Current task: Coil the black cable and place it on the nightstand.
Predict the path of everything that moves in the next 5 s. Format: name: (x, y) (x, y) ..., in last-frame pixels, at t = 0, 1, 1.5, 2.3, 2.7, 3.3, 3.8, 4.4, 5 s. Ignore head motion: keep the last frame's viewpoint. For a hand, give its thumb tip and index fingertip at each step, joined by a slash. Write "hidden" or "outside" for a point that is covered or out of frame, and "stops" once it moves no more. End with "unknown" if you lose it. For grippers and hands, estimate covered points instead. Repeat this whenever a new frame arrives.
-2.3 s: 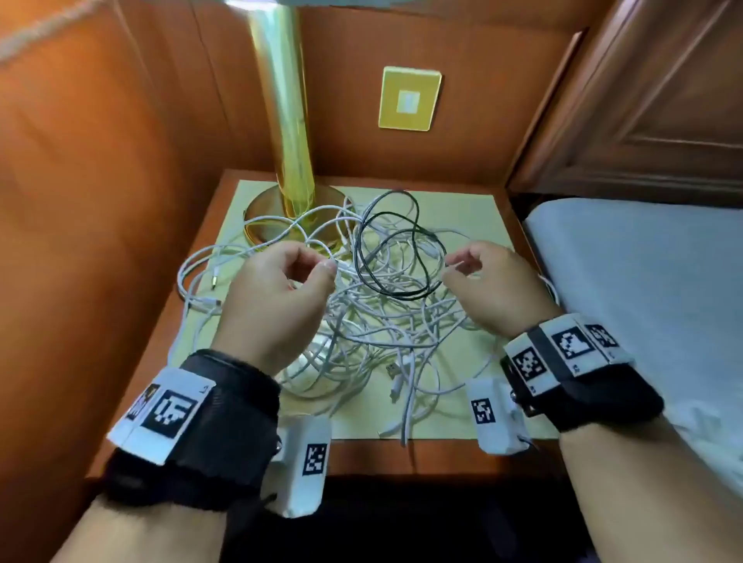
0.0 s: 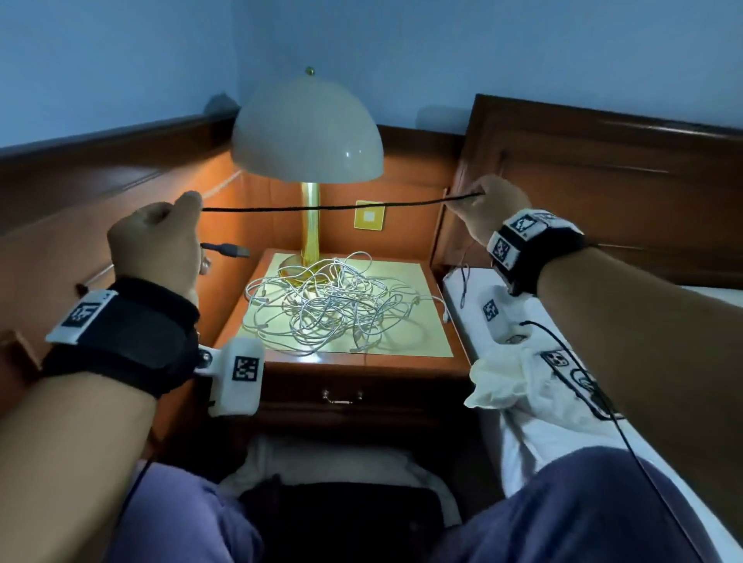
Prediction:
black cable: (342, 207) (420, 337) (380, 281) (430, 273) (442, 280) (432, 313) (416, 315) (423, 306) (422, 307)
left hand: (196, 196)/(190, 225) (402, 303)/(390, 296) (311, 245)/(303, 273) (406, 267)/(387, 289) (386, 276)/(372, 292) (421, 296)/(420, 296) (404, 295)/(408, 304) (418, 281)/(425, 291) (415, 284)/(419, 291)
right hand: (446, 193)/(461, 210) (433, 316)/(432, 292) (447, 299)/(454, 318) (466, 278)/(459, 290) (512, 286)/(508, 288) (439, 305)/(434, 313) (439, 321)/(419, 311) (427, 313)/(424, 307) (428, 305)/(426, 311)

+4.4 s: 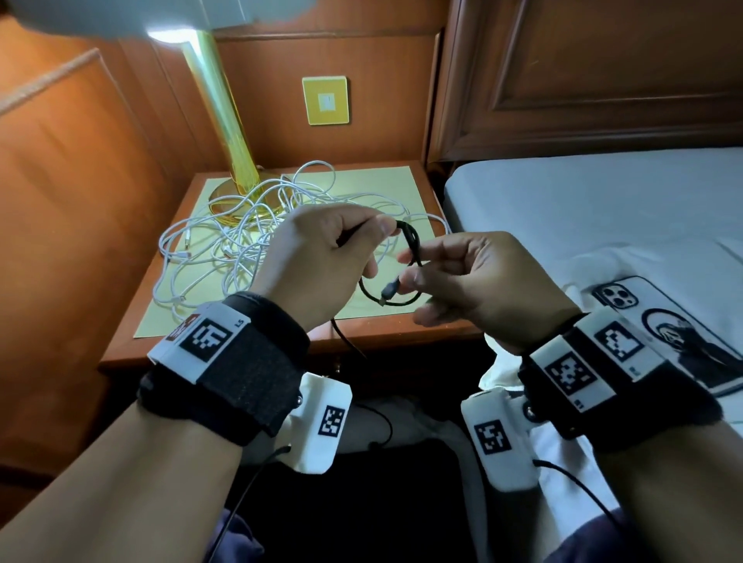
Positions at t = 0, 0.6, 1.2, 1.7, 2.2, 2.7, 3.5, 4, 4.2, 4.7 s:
black cable: (395, 262) (394, 264) (382, 270) (400, 260) (452, 212) (404, 262) (391, 299) (477, 218) (466, 214) (440, 213)
left hand: (382, 215)/(396, 232) (376, 222)/(385, 234) (362, 224)/(377, 221) (367, 232)/(377, 237) (321, 242)/(320, 252) (388, 252)/(387, 263) (384, 244)/(375, 252) (286, 214)/(292, 214) (318, 240)/(323, 239) (364, 289)/(379, 295)
right hand: (404, 275)/(398, 262) (405, 257)/(403, 267) (404, 283)/(417, 292) (437, 243)/(423, 259) (490, 216)/(471, 238) (426, 260)/(415, 288) (408, 256)/(401, 297) (526, 193)/(512, 223) (511, 197)/(497, 225) (482, 210)/(456, 241)

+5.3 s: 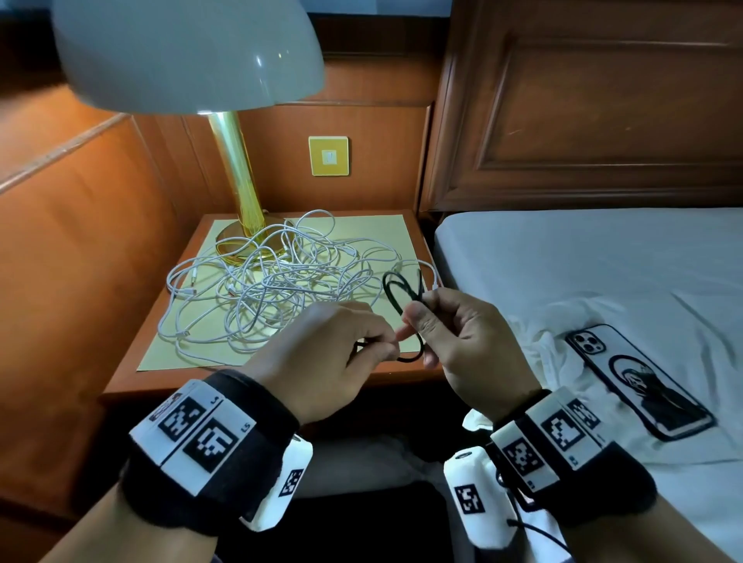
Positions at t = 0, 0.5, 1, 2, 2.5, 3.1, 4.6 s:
black cable: (403, 304) (393, 340) (394, 338) (398, 328) (383, 336) (394, 321) (405, 318)
left hand: (393, 346)/(398, 354) (384, 341)/(389, 314) (385, 331)/(392, 309) (357, 296)/(383, 276) (371, 291)/(380, 304) (400, 321)/(400, 316) (419, 307)/(395, 275)
right hand: (410, 305)/(409, 326) (411, 305)/(421, 337) (421, 296)/(418, 335) (431, 291)/(430, 328) (407, 300)/(407, 337) (424, 286)/(413, 322) (429, 287)/(422, 324)

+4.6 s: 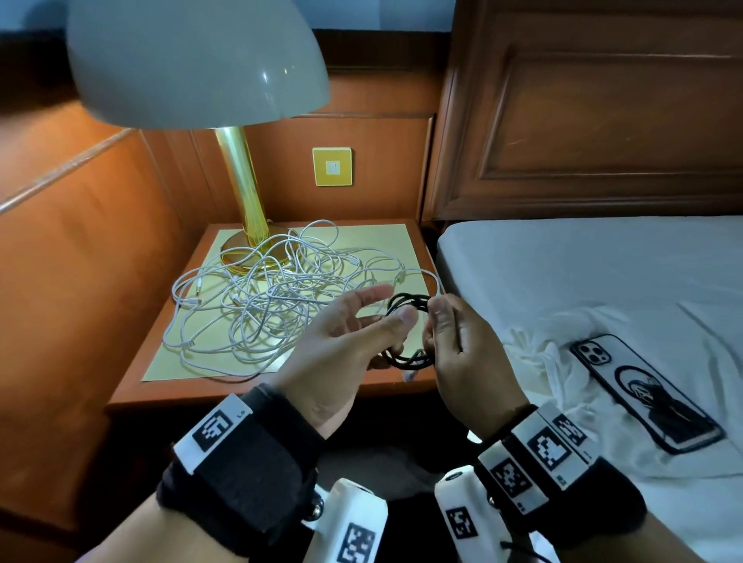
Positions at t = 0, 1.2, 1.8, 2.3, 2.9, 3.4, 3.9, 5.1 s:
black cable: (410, 330) (437, 292) (403, 354) (407, 354) (415, 338) (412, 325) (415, 320) (419, 317)
left hand: (424, 320)/(399, 287) (393, 360)/(403, 361) (365, 307)/(370, 302) (403, 306)/(404, 321) (418, 349)/(405, 351) (383, 319)/(393, 317) (380, 322)/(381, 315) (392, 334)/(412, 338)
right hand: (434, 300)/(427, 336) (463, 286)/(450, 309) (422, 311)/(426, 350) (427, 296)/(406, 339) (433, 293)/(432, 327) (424, 311)/(424, 322) (453, 284)/(451, 330) (453, 286)/(445, 326)

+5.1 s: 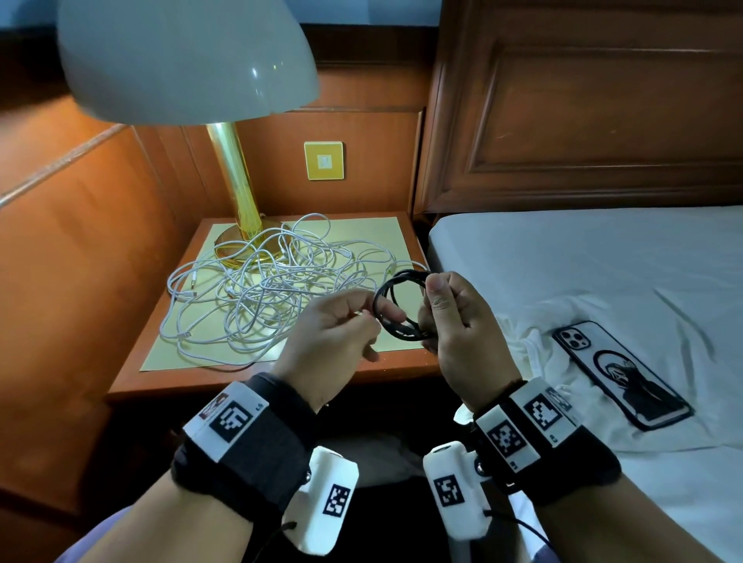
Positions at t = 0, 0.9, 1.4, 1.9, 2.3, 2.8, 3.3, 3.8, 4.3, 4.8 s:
black cable: (403, 304) (392, 315) (388, 309) (384, 299) (378, 302) (383, 300) (413, 297) (414, 287) (406, 307) (416, 324)
left hand: (378, 320)/(397, 324) (370, 304)/(394, 301) (370, 293)/(389, 303) (363, 281)/(380, 297) (378, 297)/(373, 300) (392, 326)/(374, 310) (389, 332)/(394, 314) (387, 316)/(390, 292) (389, 328)/(387, 315) (410, 340)/(417, 327)
right hand: (434, 274)/(428, 312) (421, 281)/(417, 323) (419, 286)/(403, 304) (408, 296)/(406, 290) (407, 294)/(396, 288) (409, 291)/(409, 284) (440, 276)/(438, 272) (435, 276)/(434, 271) (421, 296)/(427, 294) (427, 323)/(432, 330)

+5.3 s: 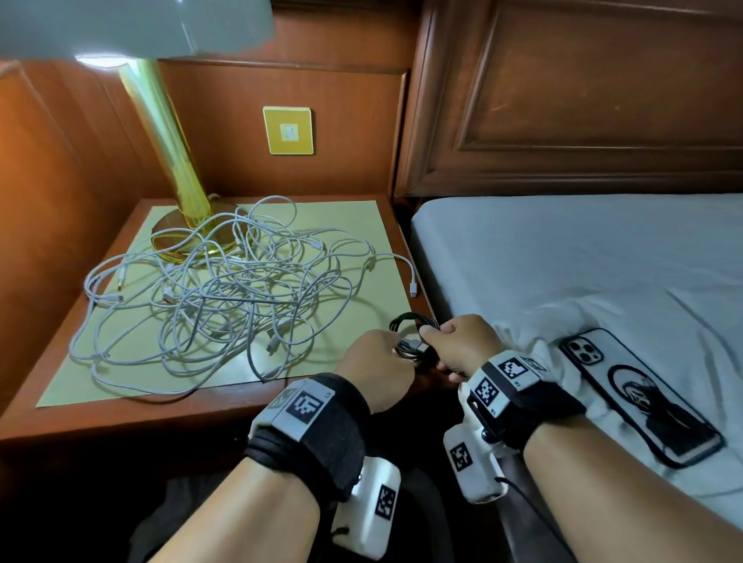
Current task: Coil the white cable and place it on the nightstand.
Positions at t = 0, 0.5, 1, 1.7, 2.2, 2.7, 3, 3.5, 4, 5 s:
black cable: (412, 335) (397, 333) stops
tangled white cable: (226, 296) (226, 296) (226, 296) (191, 294) (171, 302) (177, 302) (167, 300) (204, 299) (280, 209) (235, 311)
left hand: (404, 361)/(416, 344) (299, 367)/(304, 346) (192, 335)/(193, 317) (113, 312)/(122, 280) (20, 262)/outside (74, 268)/(49, 232) (100, 283)/(135, 332) (15, 303)/(27, 289) (201, 347)/(161, 243) (174, 305)/(197, 305)
right hand: (420, 326)/(433, 348) (370, 319)/(392, 303) (276, 309)/(306, 306) (195, 356)/(222, 341) (302, 267)/(321, 287) (216, 366)/(229, 308) (183, 371)/(176, 268) (244, 267)/(230, 268) (247, 221)/(243, 232) (269, 354)/(272, 330)

